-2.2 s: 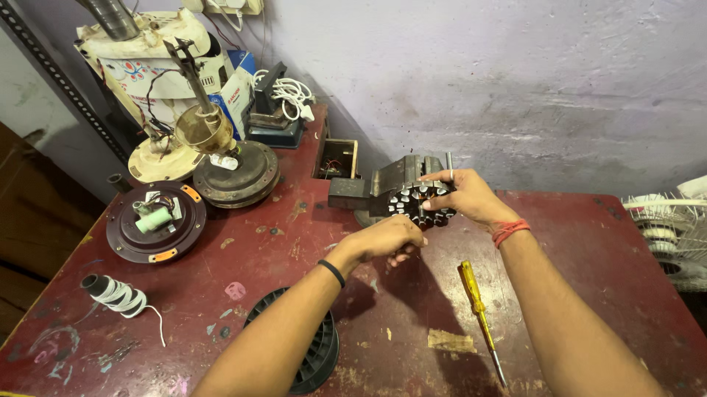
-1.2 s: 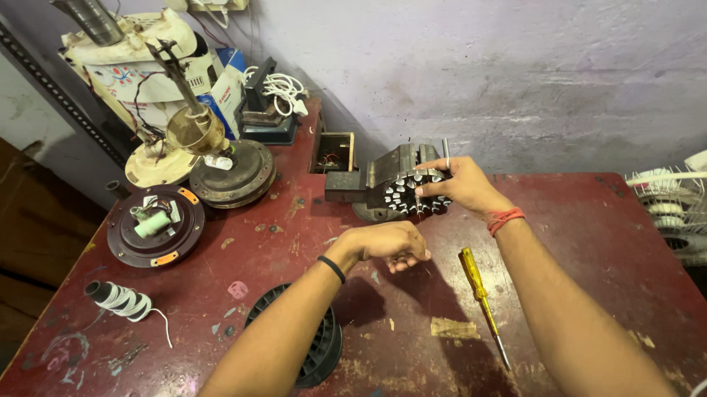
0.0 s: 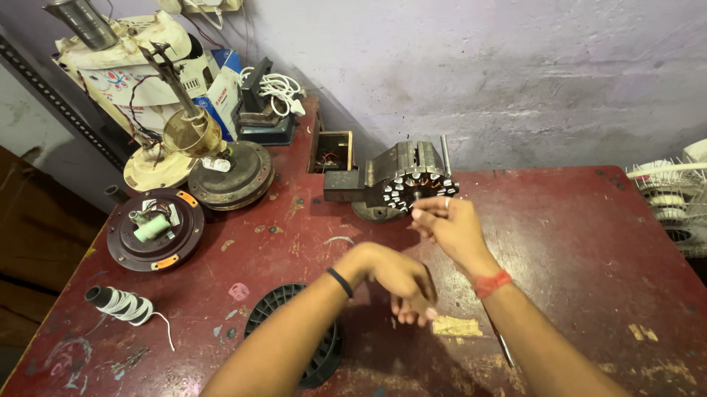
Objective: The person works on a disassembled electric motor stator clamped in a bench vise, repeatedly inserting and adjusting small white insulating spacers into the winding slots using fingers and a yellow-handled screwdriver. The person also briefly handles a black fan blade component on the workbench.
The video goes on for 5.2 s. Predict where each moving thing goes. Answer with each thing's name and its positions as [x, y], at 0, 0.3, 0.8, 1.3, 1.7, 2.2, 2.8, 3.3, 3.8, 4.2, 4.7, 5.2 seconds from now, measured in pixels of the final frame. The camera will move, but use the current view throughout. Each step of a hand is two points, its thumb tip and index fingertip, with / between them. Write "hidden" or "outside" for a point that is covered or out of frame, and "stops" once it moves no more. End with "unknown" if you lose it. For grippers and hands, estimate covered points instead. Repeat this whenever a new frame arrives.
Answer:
left hand: [431, 313]/[423, 321] [400, 201]/[412, 204] [424, 299]/[440, 307] [403, 195]/[418, 197] [440, 317]/[449, 326] [435, 267]/[443, 277] [400, 183]/[409, 198] [409, 196]/[413, 210] [421, 213]/[419, 227] [426, 243]/[429, 253] [423, 265]/[435, 275] [423, 301]/[437, 310]
right hand: [415, 214]/[412, 207] [415, 321]/[415, 317] [438, 220]/[427, 224] [422, 348]/[416, 349] [432, 225]/[429, 199] [421, 202]/[417, 191] [422, 186]/[440, 156] [417, 185]/[417, 157] [419, 190]/[414, 167] [421, 192]/[417, 170] [427, 187]/[424, 164] [426, 227]/[419, 221]

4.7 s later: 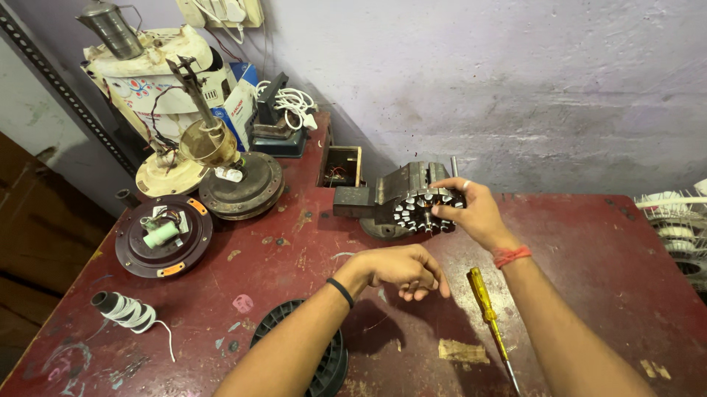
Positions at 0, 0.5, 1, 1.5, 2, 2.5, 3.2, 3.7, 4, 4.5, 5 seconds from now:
yellow-handled screwdriver: [490, 323] [490, 323] [490, 323] [481, 319] [496, 177] [443, 172] [429, 162] [454, 180] [509, 239] [502, 316] [493, 313]
left hand: [431, 286]/[442, 297] [429, 323]/[443, 333] [425, 218]/[436, 224] [420, 231]/[432, 234] [414, 229]/[427, 235] [412, 229]/[427, 232] [415, 231]/[426, 235] [417, 235]/[429, 238] [422, 240]/[433, 243] [440, 267]/[448, 273] [435, 263]/[440, 268]
right hand: [436, 207]/[435, 185] [434, 247]/[428, 241] [437, 354]/[433, 345] [489, 333]/[487, 332] [467, 181]/[477, 179] [434, 185]/[444, 181] [431, 181]/[431, 179] [444, 189]/[445, 188] [494, 258]/[500, 264] [504, 329]/[516, 328] [439, 234]/[427, 212]

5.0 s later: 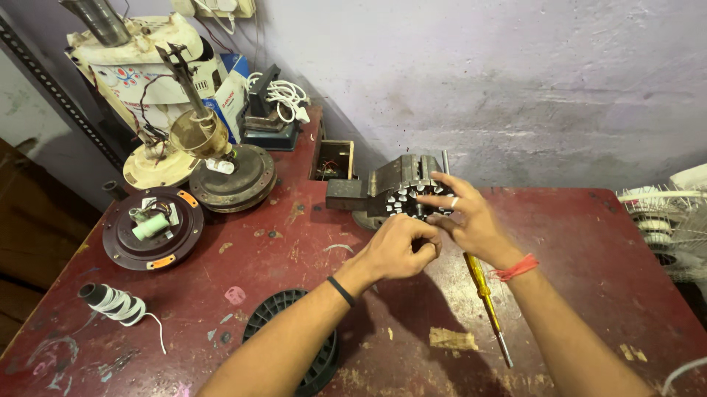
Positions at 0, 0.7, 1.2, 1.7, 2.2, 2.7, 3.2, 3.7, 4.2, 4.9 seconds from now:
left hand: [430, 248]/[434, 253] [413, 192]/[402, 190] [417, 197]/[414, 185] [418, 199]/[410, 192] [415, 205]/[410, 201] [417, 216]/[426, 218] [415, 222]/[424, 228] [416, 257]/[425, 262] [409, 266]/[418, 273] [419, 274]/[418, 248]
right hand: [433, 220]/[422, 199] [433, 199]/[439, 190] [426, 196]/[426, 173] [424, 191]/[419, 175] [426, 196]/[418, 182] [429, 199]/[419, 182] [428, 200]/[422, 184] [467, 217]/[472, 201] [426, 269]/[425, 267] [429, 266]/[429, 269]

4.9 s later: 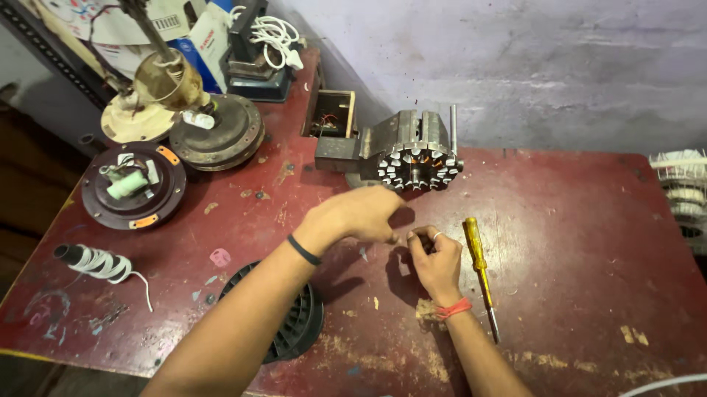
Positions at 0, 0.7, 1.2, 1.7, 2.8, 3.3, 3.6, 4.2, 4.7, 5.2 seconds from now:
black plastic spool of copper wire: [276, 311] [282, 304] [259, 260] [243, 255] [247, 301] [267, 300] stops
left hand: [396, 243]/[399, 214] [318, 311]/[279, 263] [231, 253]/[210, 236] [221, 247]/[195, 219] [280, 289]/[236, 260] [383, 182]/[377, 137] [410, 151]/[415, 120] [399, 162]/[414, 137] [394, 174]/[416, 160] [396, 173]/[415, 154]
right hand: [412, 233]/[413, 236] [340, 299]/[328, 263] [351, 265]/[363, 272] [403, 234]/[414, 255] [443, 303]/[457, 321] [432, 317]/[453, 338] [444, 317]/[445, 331] [421, 191]/[427, 188] [461, 150]/[455, 149] [446, 113]/[447, 116]

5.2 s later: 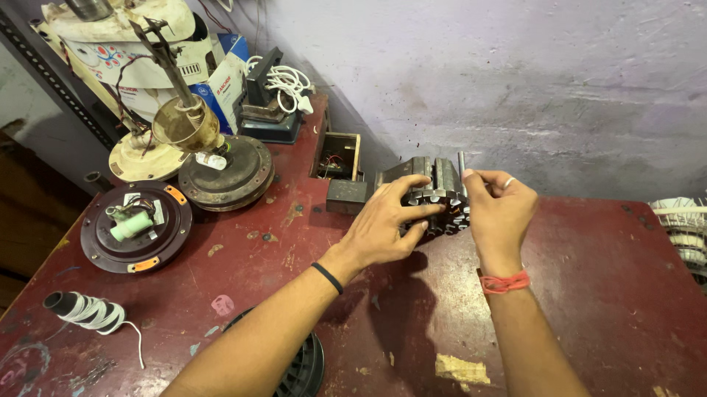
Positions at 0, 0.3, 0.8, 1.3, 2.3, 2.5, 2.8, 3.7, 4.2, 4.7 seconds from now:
left hand: [422, 227]/[441, 209] [424, 229]/[436, 201] [421, 235]/[441, 186] [421, 232]/[443, 189] [412, 223]/[430, 177] [415, 223]/[433, 180] [412, 224]/[429, 185] [441, 214]/[426, 191] [434, 217]/[428, 194] [420, 216]/[422, 193]
right hand: [470, 170]/[469, 172] [453, 167]/[457, 170] [446, 202]/[459, 189] [459, 192]/[463, 197] [436, 215]/[439, 210] [428, 217]/[430, 212] [425, 226]/[427, 220] [426, 257]/[427, 252] [424, 312]/[421, 308] [417, 388]/[414, 378]

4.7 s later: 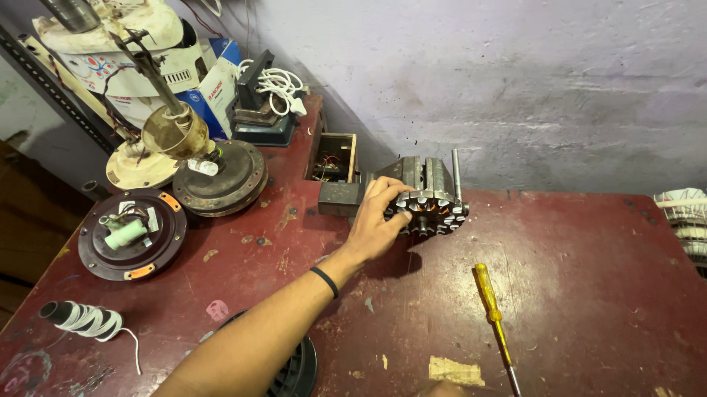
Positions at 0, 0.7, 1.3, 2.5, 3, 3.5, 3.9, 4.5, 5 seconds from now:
left hand: [407, 216]/[409, 193] [414, 209]/[413, 182] [430, 213]/[431, 187] [413, 218]/[432, 178] [411, 225]/[430, 174] [413, 213]/[414, 215] [404, 211]/[401, 232] [407, 216]/[401, 233] [421, 240]/[409, 255]
right hand: [411, 389]/[408, 378] [422, 252]/[416, 249] [459, 200]/[456, 197] [434, 217]/[437, 213] [425, 202]/[457, 173] [433, 208]/[423, 189] [421, 213]/[412, 188] [418, 210]/[414, 189] [417, 210]/[417, 193]

